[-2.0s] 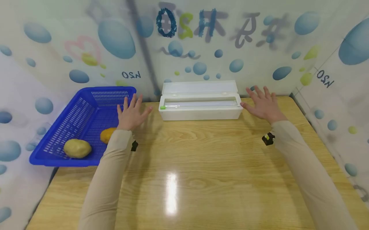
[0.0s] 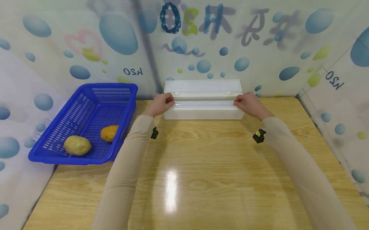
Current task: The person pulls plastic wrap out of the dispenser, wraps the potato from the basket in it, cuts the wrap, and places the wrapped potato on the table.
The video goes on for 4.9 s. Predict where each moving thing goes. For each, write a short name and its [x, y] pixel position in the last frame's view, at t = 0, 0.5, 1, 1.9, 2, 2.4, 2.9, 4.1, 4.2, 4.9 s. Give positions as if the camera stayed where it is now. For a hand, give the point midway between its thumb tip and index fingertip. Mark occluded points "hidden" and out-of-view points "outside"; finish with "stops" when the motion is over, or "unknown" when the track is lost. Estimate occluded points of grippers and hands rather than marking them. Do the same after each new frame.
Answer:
clear plastic wrap sheet: [204, 103] [204, 103] [203, 101] [204, 97] [204, 97] [205, 96] [205, 94] [205, 84] [204, 82] [205, 71]
left hand: [170, 103] [169, 100] [168, 95] [168, 88] [168, 87] [173, 90] [168, 87] [162, 68] [161, 65] [157, 40]
right hand: [232, 104] [233, 102] [232, 99] [235, 91] [236, 91] [235, 90] [236, 86] [240, 67] [241, 64] [248, 40]

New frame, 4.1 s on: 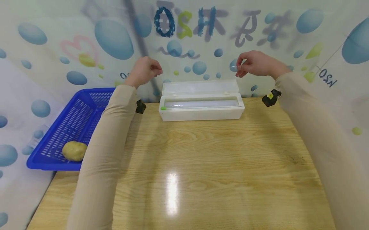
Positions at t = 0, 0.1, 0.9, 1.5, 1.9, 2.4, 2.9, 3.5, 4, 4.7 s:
clear plastic wrap sheet: [200, 86] [200, 83] [200, 73] [199, 65] [201, 66] [202, 77] [203, 94] [203, 133] [203, 146] [203, 146]
left hand: [158, 71] [156, 68] [152, 44] [147, 25] [145, 32] [140, 59] [140, 89] [155, 159] [160, 178] [163, 182]
right hand: [235, 68] [235, 65] [241, 41] [249, 23] [252, 28] [264, 52] [270, 79] [254, 146] [240, 172] [239, 182]

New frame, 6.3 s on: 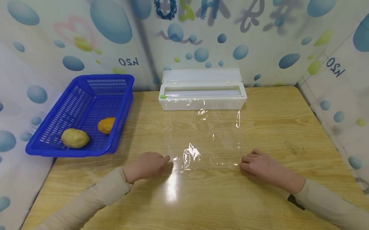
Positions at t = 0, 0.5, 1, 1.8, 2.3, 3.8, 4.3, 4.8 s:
orange-yellow potato: [107, 126] [107, 126] [107, 126] [106, 127] [106, 127] [138, 101] [167, 114] [186, 127]
left hand: [160, 166] [146, 135] [117, 109] [111, 121] [110, 124] [137, 104] [162, 117] [184, 128]
right hand: [241, 171] [241, 166] [240, 162] [238, 162] [236, 162] [236, 156] [238, 158] [237, 160]

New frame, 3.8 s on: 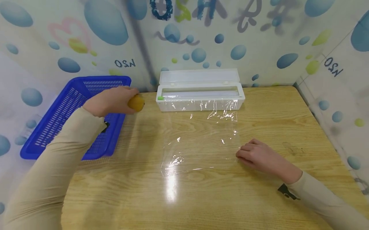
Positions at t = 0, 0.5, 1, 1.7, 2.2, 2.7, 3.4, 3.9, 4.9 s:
orange-yellow potato: [134, 103] [164, 116] [183, 128] [202, 134] [204, 138] [205, 141] [203, 142] [200, 137] [200, 137]
left hand: [134, 105] [159, 119] [181, 129] [203, 134] [203, 140] [204, 143] [203, 136] [181, 158] [166, 165]
right hand: [234, 158] [236, 160] [235, 162] [233, 162] [231, 162] [232, 162] [232, 162] [234, 159] [238, 152]

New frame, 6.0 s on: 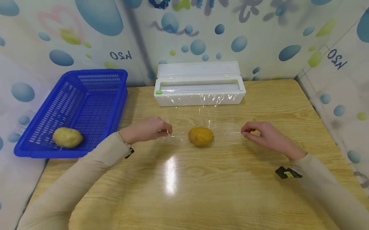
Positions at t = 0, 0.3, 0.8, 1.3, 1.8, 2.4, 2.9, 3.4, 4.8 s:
left hand: [165, 135] [166, 132] [168, 130] [173, 132] [171, 135] [166, 139] [171, 138] [178, 142] [189, 134]
right hand: [239, 135] [237, 129] [232, 131] [229, 129] [226, 130] [227, 137] [223, 138] [221, 135] [203, 139]

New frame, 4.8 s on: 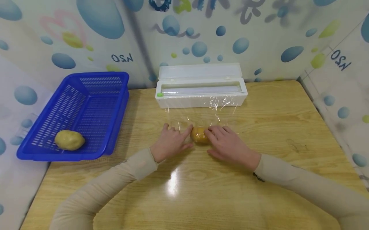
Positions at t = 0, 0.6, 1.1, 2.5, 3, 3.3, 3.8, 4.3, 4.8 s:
orange-yellow potato: [201, 135] [202, 132] [201, 130] [201, 118] [201, 116] stops
clear plastic wrap sheet: [202, 120] [202, 117] [201, 115] [201, 109] stops
left hand: [190, 137] [195, 135] [195, 130] [193, 115] [192, 114] [192, 115] [191, 114] [188, 117] [186, 118]
right hand: [204, 141] [205, 134] [203, 130] [202, 116] [202, 116] [202, 115] [202, 113] [205, 114] [206, 114]

